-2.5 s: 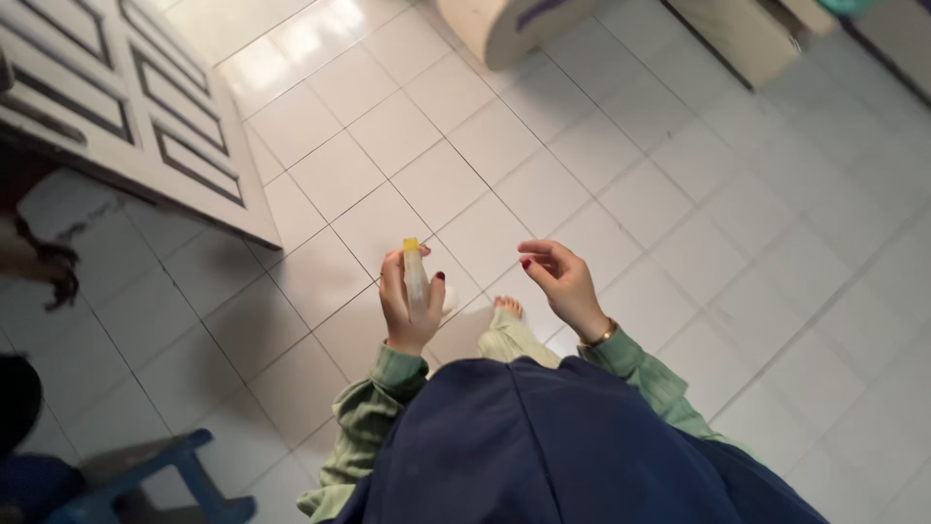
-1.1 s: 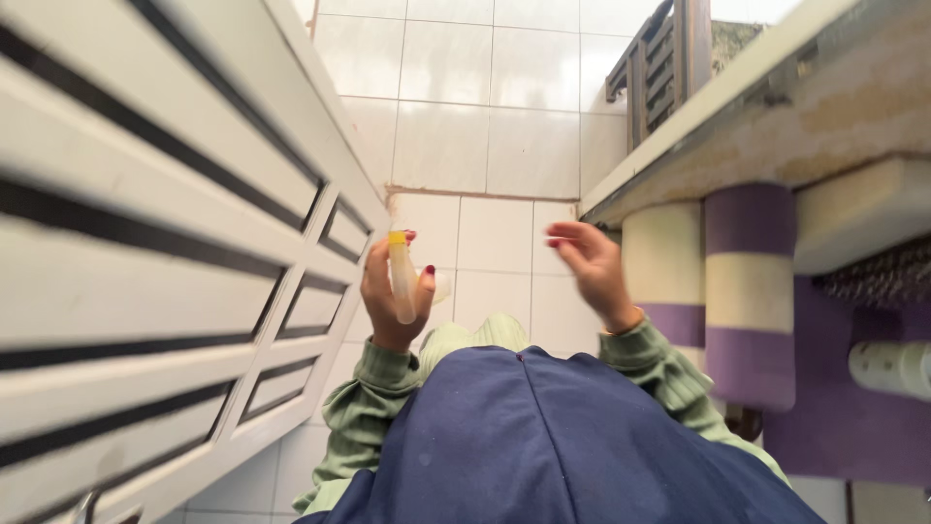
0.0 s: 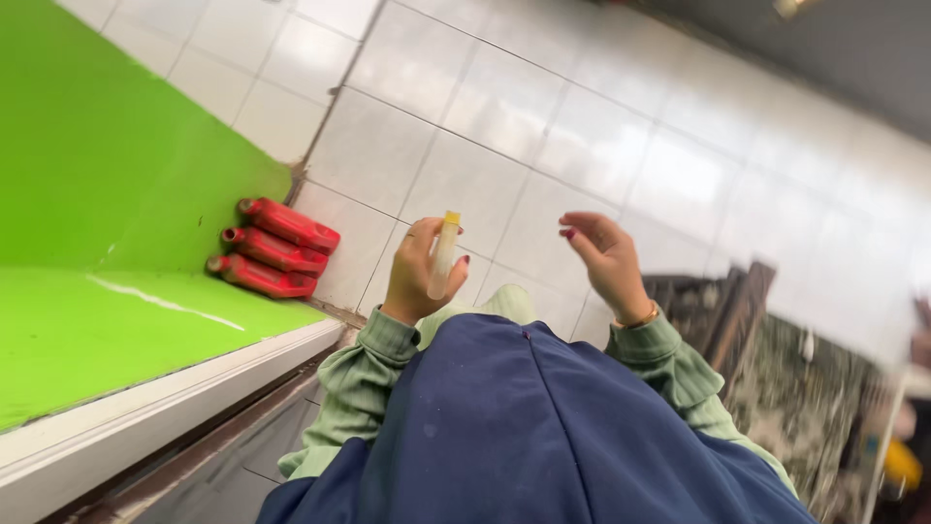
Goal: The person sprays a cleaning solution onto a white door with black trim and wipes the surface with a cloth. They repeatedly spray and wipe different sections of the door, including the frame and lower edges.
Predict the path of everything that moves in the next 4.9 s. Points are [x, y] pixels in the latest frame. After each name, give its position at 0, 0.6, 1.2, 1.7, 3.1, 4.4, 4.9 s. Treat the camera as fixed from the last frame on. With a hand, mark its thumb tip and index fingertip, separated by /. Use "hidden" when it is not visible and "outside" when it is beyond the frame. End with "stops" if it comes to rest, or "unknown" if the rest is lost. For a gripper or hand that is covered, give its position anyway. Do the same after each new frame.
clear spray bottle with yellow nozzle: [442, 262] outside outside outside outside hidden hidden
left hand: [462, 259]/[453, 228] outside outside outside outside outside outside
right hand: [572, 234]/[567, 216] outside outside outside outside unknown

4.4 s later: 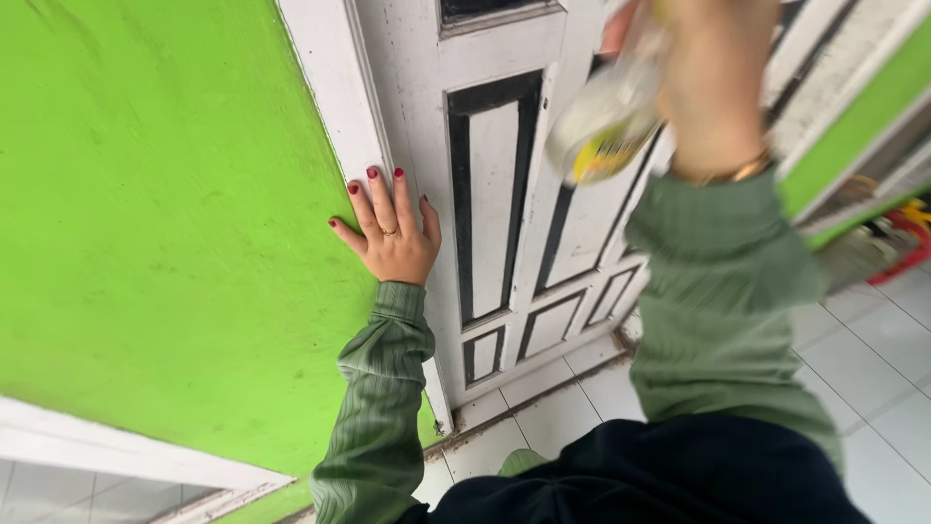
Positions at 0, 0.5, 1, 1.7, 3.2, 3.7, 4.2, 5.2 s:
clear spray bottle with yellow nozzle: hidden hidden [624, 130] [574, 372] [692, 220] hidden hidden [666, 352]
left hand: [414, 195]/[396, 168] [398, 194]/[392, 163] [391, 206]/[392, 171] [392, 208]/[393, 174] [387, 209]/[393, 174] [389, 203]/[392, 175] [392, 201]/[390, 175] [385, 207]/[390, 178]

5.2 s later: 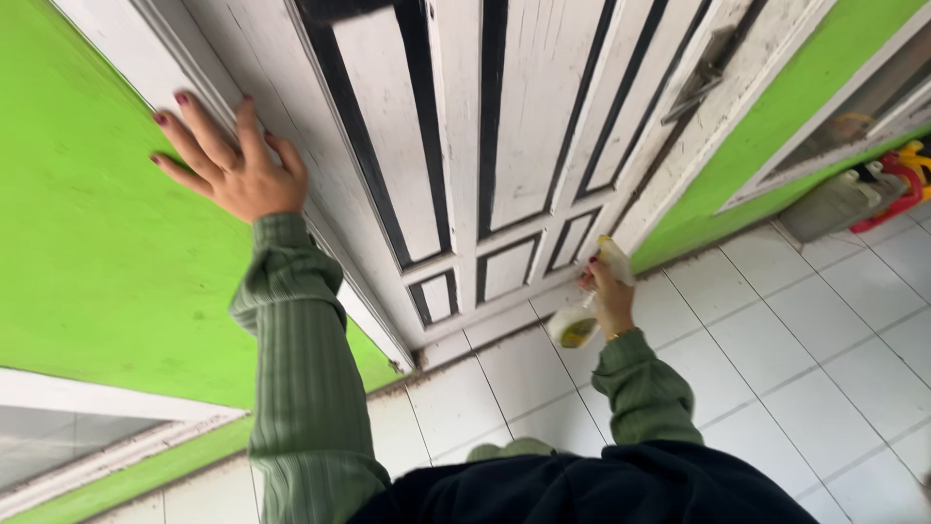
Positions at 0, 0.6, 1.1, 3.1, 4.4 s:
clear spray bottle with yellow nozzle: [589, 303] [630, 282] [629, 310] hidden [610, 339]
left hand: [250, 142]/[250, 108] [254, 156]/[252, 116] [248, 152]/[251, 113] [250, 143]/[249, 109] [246, 151]/[220, 109]
right hand: [595, 264]/[601, 243] [654, 240]/[672, 223] [638, 263]/[650, 245] outside [604, 295]/[603, 285]

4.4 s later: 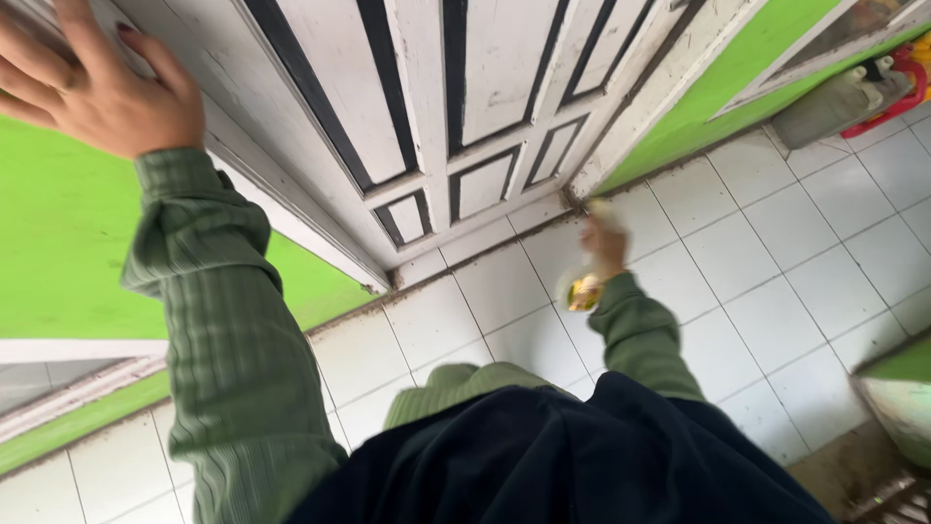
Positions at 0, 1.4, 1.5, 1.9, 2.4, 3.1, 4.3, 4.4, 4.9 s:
clear spray bottle with yellow nozzle: [591, 266] [507, 319] [538, 308] [691, 195] [537, 268] outside outside outside outside
right hand: [587, 219]/[586, 208] [488, 293]/[494, 292] [518, 276]/[522, 277] [700, 179]/[694, 171] [520, 246]/[517, 235] outside outside outside outside

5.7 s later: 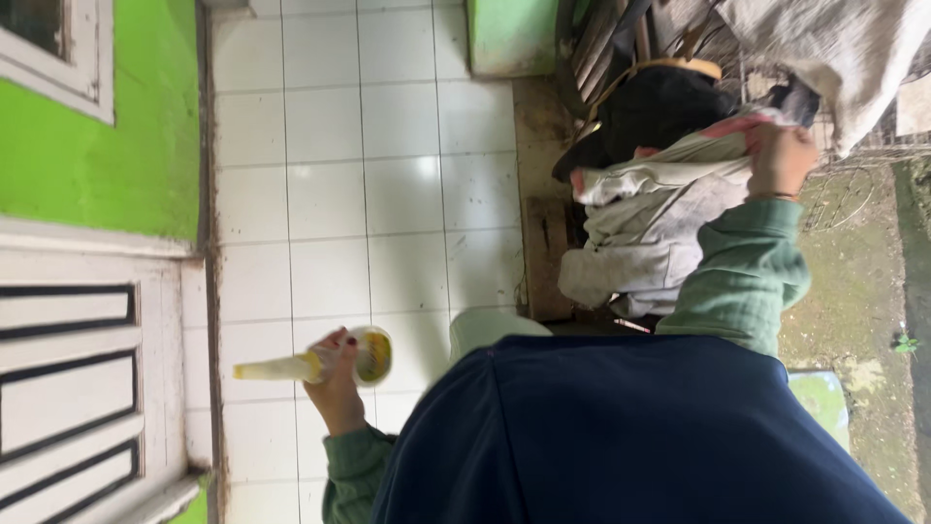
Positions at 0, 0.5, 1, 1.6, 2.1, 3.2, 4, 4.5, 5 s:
clear spray bottle with yellow nozzle: [327, 362] [317, 367] [270, 494] outside outside outside outside outside outside
white and pink cloth: [691, 157] [692, 224] [211, 343] outside outside outside outside outside outside
left hand: [353, 345]/[338, 341] [330, 349]/[322, 340] [292, 471]/[266, 464] outside/[76, 523] outside outside outside outside outside
right hand: [765, 118]/[771, 121] [826, 73]/[857, 71] [245, 374]/[242, 365] outside outside unknown

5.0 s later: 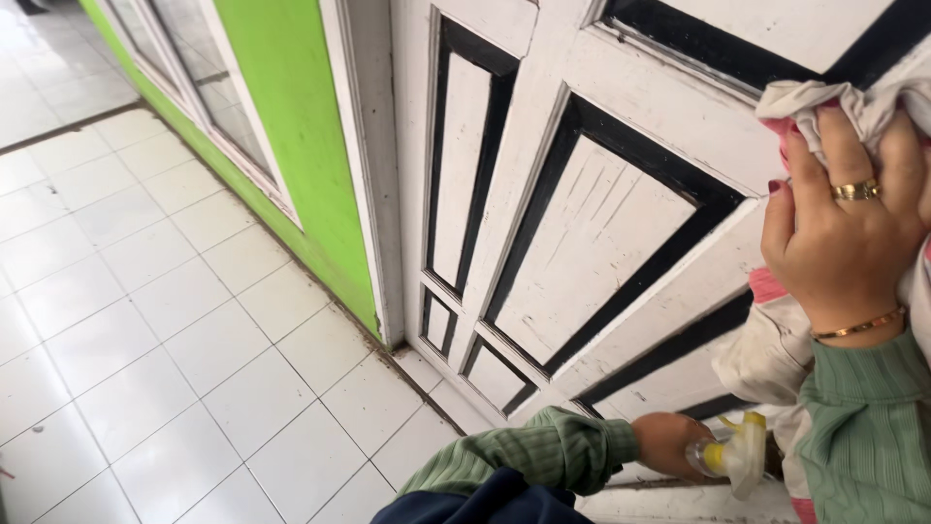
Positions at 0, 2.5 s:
clear spray bottle with yellow nozzle: [723, 456] [502, 286]
white and pink cloth: [815, 233] [907, 247]
left hand: [702, 486]/[714, 459] [516, 298]/[520, 292]
right hand: [794, 175]/[801, 138] outside

